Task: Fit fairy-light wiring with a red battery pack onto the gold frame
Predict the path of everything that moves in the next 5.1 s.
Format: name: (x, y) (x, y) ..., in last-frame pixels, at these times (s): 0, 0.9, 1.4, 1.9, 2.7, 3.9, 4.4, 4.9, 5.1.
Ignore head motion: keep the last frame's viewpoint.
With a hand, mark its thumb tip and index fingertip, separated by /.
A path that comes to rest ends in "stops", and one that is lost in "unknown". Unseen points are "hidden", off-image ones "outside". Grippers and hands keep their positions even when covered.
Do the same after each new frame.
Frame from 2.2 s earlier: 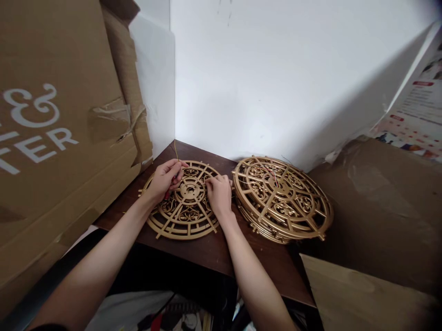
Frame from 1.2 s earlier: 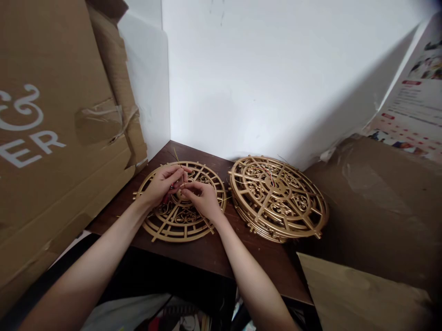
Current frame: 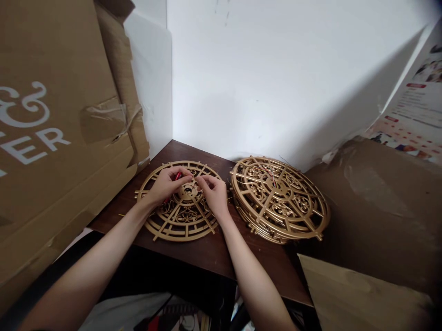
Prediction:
red cylindrical battery pack: (174, 185) (175, 182) (177, 179) (177, 182) (179, 188) (177, 194) stops
left hand: (195, 178)/(191, 179) (195, 179)/(191, 175) (196, 180)/(192, 177) (196, 180)/(193, 175) (190, 173)/(190, 168) (197, 181)/(196, 176) (195, 179)/(192, 177) (193, 178)/(189, 177) (191, 176)/(187, 176)

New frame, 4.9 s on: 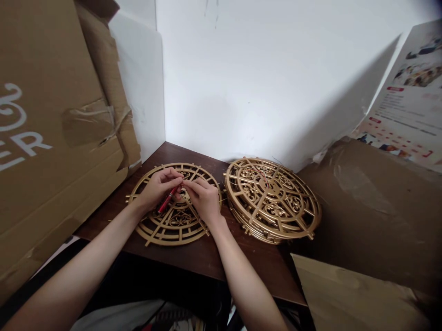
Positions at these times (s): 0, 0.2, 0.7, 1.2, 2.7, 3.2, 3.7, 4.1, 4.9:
red cylindrical battery pack: (168, 200) (167, 198) (162, 186) (164, 188) (162, 191) (163, 202) (163, 200) stops
thin fairy-light wire: (183, 181) (183, 180) (169, 192) (168, 196) (178, 181) (189, 182) (189, 181) (182, 172) (178, 178)
left hand: (185, 181)/(181, 180) (183, 180)/(179, 179) (170, 167)/(168, 171) (170, 169)/(168, 174) (174, 170)/(168, 175) (189, 183)/(192, 179) (187, 181)/(185, 188) (181, 174)/(181, 177) (179, 174)/(179, 182)
right hand: (186, 186)/(179, 184) (187, 184)/(182, 184) (171, 199)/(171, 202) (165, 205)/(168, 209) (185, 185)/(183, 189) (196, 175)/(190, 182) (203, 172)/(202, 170) (184, 192)/(182, 190) (179, 196)/(184, 194)

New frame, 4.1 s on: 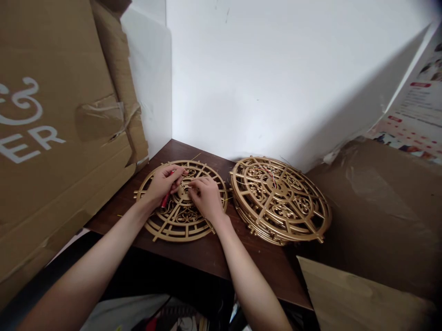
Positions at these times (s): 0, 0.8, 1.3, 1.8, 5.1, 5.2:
thin fairy-light wire: (189, 169) (185, 175) (180, 172) (192, 180) stops
left hand: (187, 171)/(187, 174) (185, 171)/(185, 179) (184, 168)/(184, 174) (193, 181)/(188, 161) unknown

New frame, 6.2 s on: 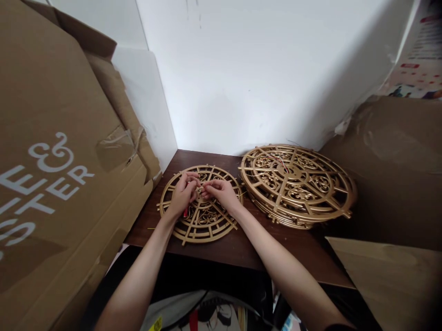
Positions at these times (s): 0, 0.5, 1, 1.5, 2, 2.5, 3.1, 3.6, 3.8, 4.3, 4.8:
red cylindrical battery pack: (186, 205) (189, 198) (191, 203) (194, 205) (191, 206) (190, 207) (178, 204) (183, 202) (188, 203) (198, 193) (198, 195)
thin fairy-light wire: (201, 185) (201, 184) (205, 186) (201, 188) (202, 189) (201, 191) (197, 193) (199, 189) (199, 188) (203, 184) (202, 185)
left hand: (198, 182)/(198, 177) (190, 197)/(189, 180) (197, 192)/(187, 172) (200, 189)/(185, 170) (194, 188)/(178, 171) (193, 189)/(181, 172) (179, 185)/(170, 175) (186, 188)/(186, 179) (193, 187)/(192, 181) (202, 191)/(202, 183) (203, 192)/(203, 184)
right hand: (203, 188)/(203, 187) (205, 188)/(205, 188) (202, 189)/(204, 187) (201, 191)/(203, 190) (202, 191)/(202, 190) (202, 192)/(198, 196) (200, 195)/(195, 196) (204, 192)/(197, 189) (202, 191)/(198, 191) (205, 184)/(203, 185) (203, 186)/(202, 187)

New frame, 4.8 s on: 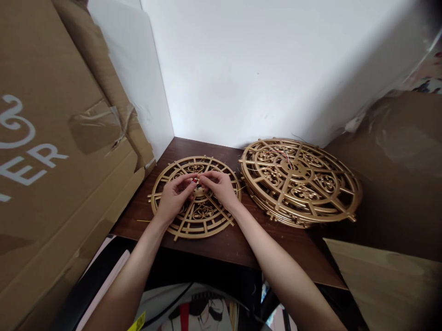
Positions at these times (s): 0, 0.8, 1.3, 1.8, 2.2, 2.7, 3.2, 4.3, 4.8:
left hand: (198, 185)/(199, 175) (199, 185)/(198, 177) (199, 185)/(198, 179) (196, 182)/(193, 177) (195, 181)/(192, 177) (192, 180)/(189, 176) (191, 172)/(188, 171) stops
right hand: (199, 178)/(197, 179) (198, 178)/(197, 180) (197, 179)/(197, 180) (202, 177)/(201, 174) (204, 180)/(203, 176) (201, 177)/(201, 177) (197, 182)/(198, 171) (191, 203)/(191, 198) (192, 202)/(190, 197)

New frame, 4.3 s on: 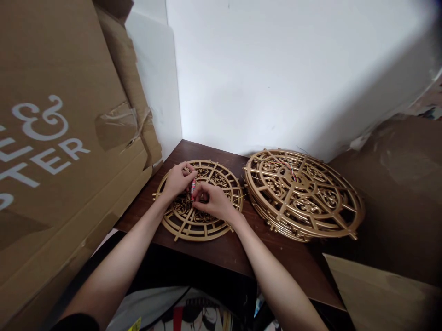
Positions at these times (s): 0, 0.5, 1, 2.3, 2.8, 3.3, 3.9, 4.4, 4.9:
right hand: (194, 204)/(194, 200) (195, 204)/(194, 199) (195, 204)/(194, 198) (195, 205)/(194, 195) (194, 205)/(194, 191) stops

